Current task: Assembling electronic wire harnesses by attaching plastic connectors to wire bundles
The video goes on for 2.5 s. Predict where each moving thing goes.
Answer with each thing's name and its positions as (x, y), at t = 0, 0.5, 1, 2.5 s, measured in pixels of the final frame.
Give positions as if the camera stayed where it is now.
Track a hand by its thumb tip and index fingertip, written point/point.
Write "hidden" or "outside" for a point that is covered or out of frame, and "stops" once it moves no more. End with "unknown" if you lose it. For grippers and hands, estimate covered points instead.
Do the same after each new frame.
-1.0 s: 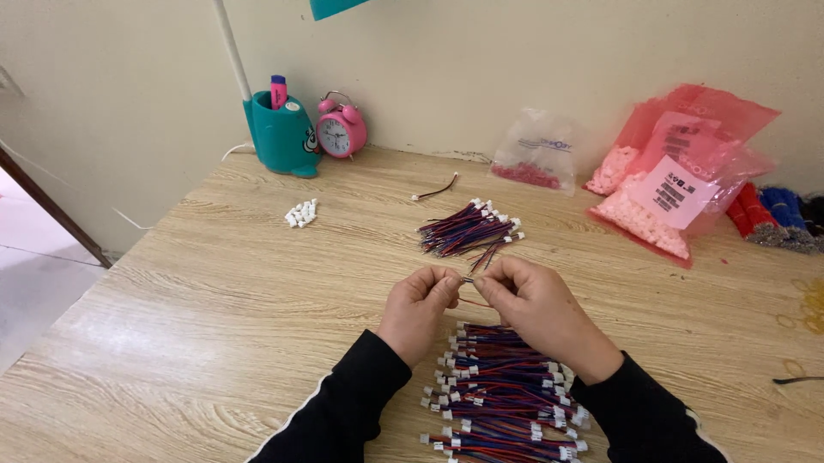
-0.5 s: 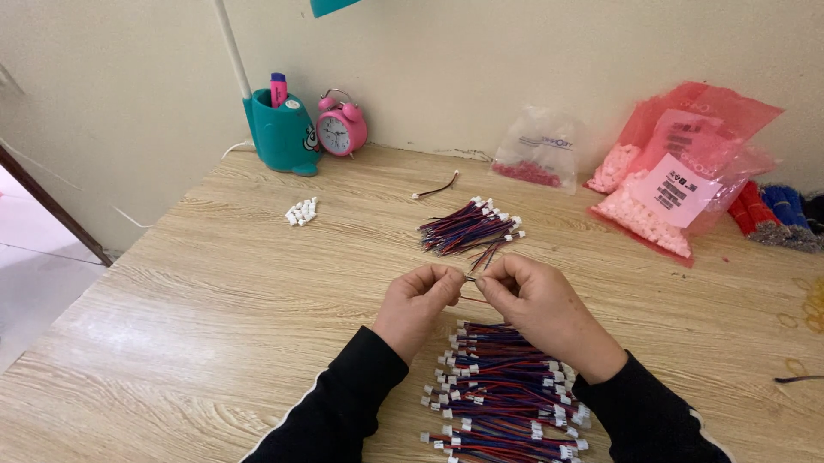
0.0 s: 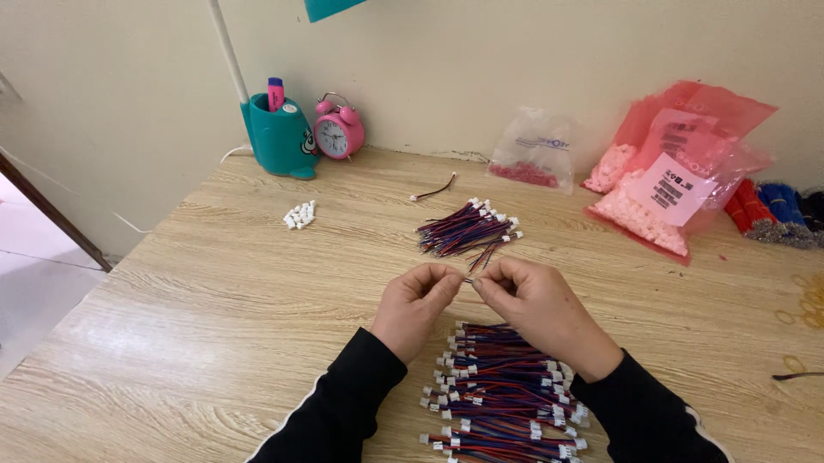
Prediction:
left hand: (457, 275)/(462, 277) (459, 277)/(460, 277) (459, 278)/(461, 280) (423, 296)/(421, 290)

